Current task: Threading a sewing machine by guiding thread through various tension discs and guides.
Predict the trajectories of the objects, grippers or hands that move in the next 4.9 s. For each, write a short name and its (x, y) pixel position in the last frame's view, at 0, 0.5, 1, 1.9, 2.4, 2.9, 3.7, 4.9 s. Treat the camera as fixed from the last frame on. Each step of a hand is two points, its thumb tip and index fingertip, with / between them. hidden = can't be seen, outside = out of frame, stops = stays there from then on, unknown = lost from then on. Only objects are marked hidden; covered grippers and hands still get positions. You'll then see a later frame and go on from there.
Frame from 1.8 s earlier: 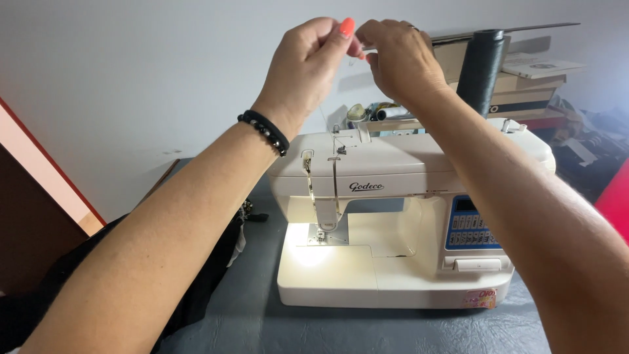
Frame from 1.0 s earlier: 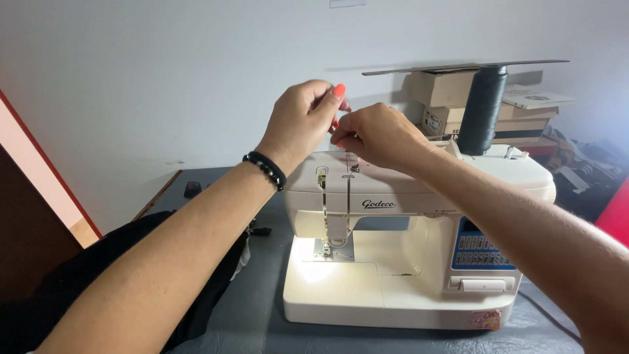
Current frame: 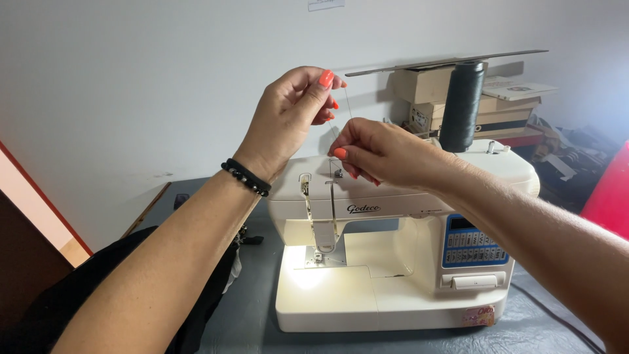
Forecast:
thin dark thread strand: (348, 103) (335, 119) (329, 144) (415, 50) (404, 7) (277, 27) (190, 159) (142, 160)
left hand: (329, 75)/(342, 82) (329, 101)/(335, 102) (320, 115)/(313, 94) (339, 140)/(354, 137) (338, 36)/(354, 46) (190, 30)/(208, 38) (61, 154)/(82, 149) unknown
right hand: (341, 152)/(339, 160) (345, 158)/(348, 160) (341, 153)/(353, 151) (454, 14)/(448, 28) unknown

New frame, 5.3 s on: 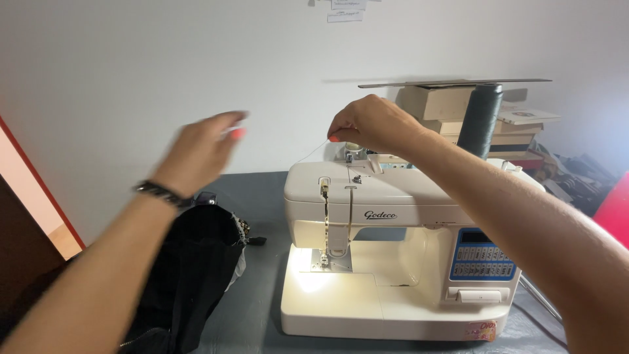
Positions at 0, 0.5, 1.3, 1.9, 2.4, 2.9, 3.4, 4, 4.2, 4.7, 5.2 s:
dark green thread cone: (480, 124) (480, 124) (486, 129) (496, 124) (477, 126) (486, 127) (488, 128) stops
thin dark thread strand: (311, 152) (346, 159) (350, 159) (349, 158) (354, 160) (353, 158) (353, 160) (348, 158) stops
left hand: (226, 146)/(237, 126) (336, 153)/(314, 160) (332, 155)/(321, 169) (336, 154)/(330, 164) (340, 159)/(342, 164) (340, 158)/(340, 159) (342, 162)/(340, 161) (338, 165)/(335, 157) stops
right hand: (334, 138)/(332, 140) (451, 86)/(443, 74) (472, 85)/(477, 77) (471, 115)/(491, 98) (479, 142)/(476, 107) (462, 149)/(472, 106) (480, 153)/(475, 109) (476, 158)/(494, 117) (496, 150)/(486, 109) (476, 155)/(496, 118) (490, 147)/(490, 108)

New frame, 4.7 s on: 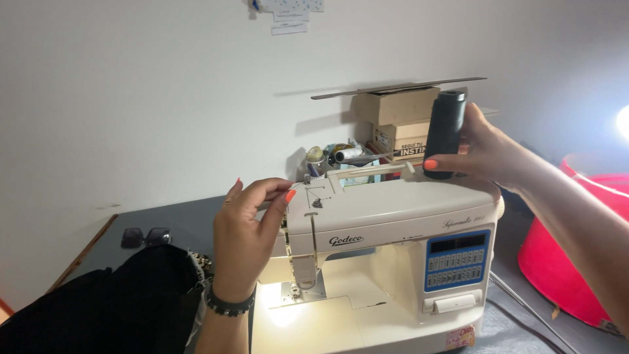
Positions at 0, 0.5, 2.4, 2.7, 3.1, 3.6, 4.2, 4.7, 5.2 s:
dark green thread cone: (444, 135) (441, 135) hidden (419, 137) stops
thin dark thread strand: (302, 182) (302, 184) (273, 190) (304, 187) (331, 193) (314, 209) (275, 198) (269, 199) (310, 191)
left hand: (288, 195)/(291, 188) (288, 195)/(292, 188) (260, 200)/(264, 189) (287, 199)/(295, 190) (317, 205)/(326, 193) (299, 216)/(302, 193) (255, 206)/(261, 190) (278, 211)/(250, 160) (298, 220)/(283, 172)
right hand: (432, 163)/(445, 123) (444, 154)/(438, 114) unknown

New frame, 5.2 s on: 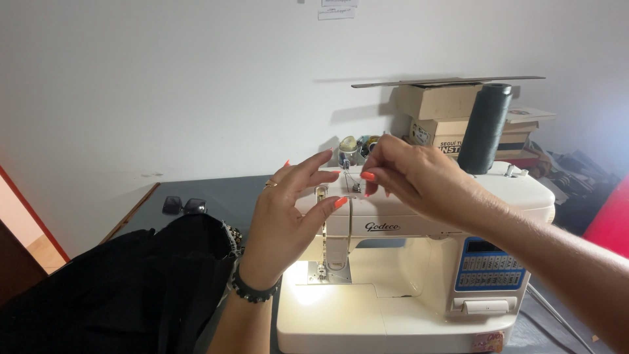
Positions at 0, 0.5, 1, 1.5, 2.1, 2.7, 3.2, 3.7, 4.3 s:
thin dark thread strand: (354, 174) (374, 192) (369, 186) (365, 183) (364, 185) (341, 173) (330, 185) (329, 178) (335, 175)
left hand: (341, 201)/(332, 153) (390, 254)/(383, 160) (373, 229)/(372, 160) (348, 180)/(362, 146) (353, 180)/(367, 149) (339, 184)/(353, 164) (320, 177)/(327, 177) stops
right hand: (368, 172)/(373, 177) (387, 194)/(387, 199) (380, 173)/(381, 171) (380, 155)/(378, 155) (380, 163)/(376, 162) (345, 160)/(346, 159) (348, 172)/(338, 178) (332, 158)/(342, 165) (371, 157)/(346, 167)

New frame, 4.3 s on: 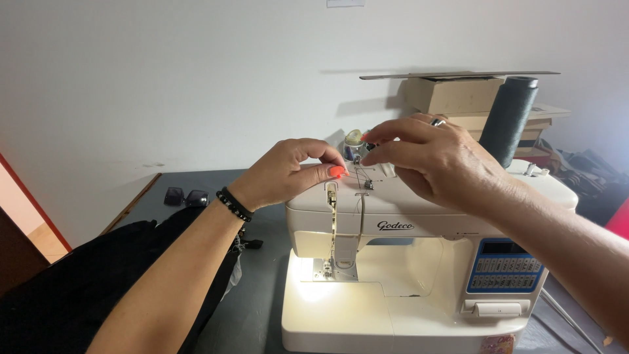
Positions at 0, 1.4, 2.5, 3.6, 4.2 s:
thin dark thread strand: (356, 170) (357, 171) (355, 168) (354, 170) (368, 222)
left hand: (338, 169)/(346, 170) (336, 165)/(342, 166) (336, 158)/(341, 160) (335, 164)/(340, 163) (342, 187)/(353, 183)
right hand: (397, 152)/(369, 162) (403, 225)/(345, 194) (417, 192)/(358, 192) (371, 222)/(361, 189) (393, 279)/(379, 279)

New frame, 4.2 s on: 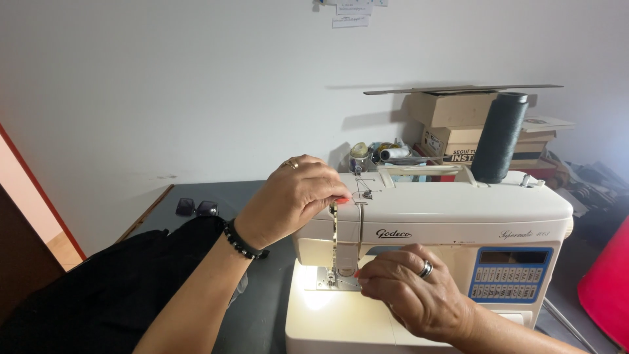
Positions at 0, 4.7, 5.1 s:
thin dark thread strand: (360, 231) (366, 255) (369, 248)
right hand: (382, 284)/(369, 285) (378, 194)/(375, 185) (372, 177)/(370, 185)

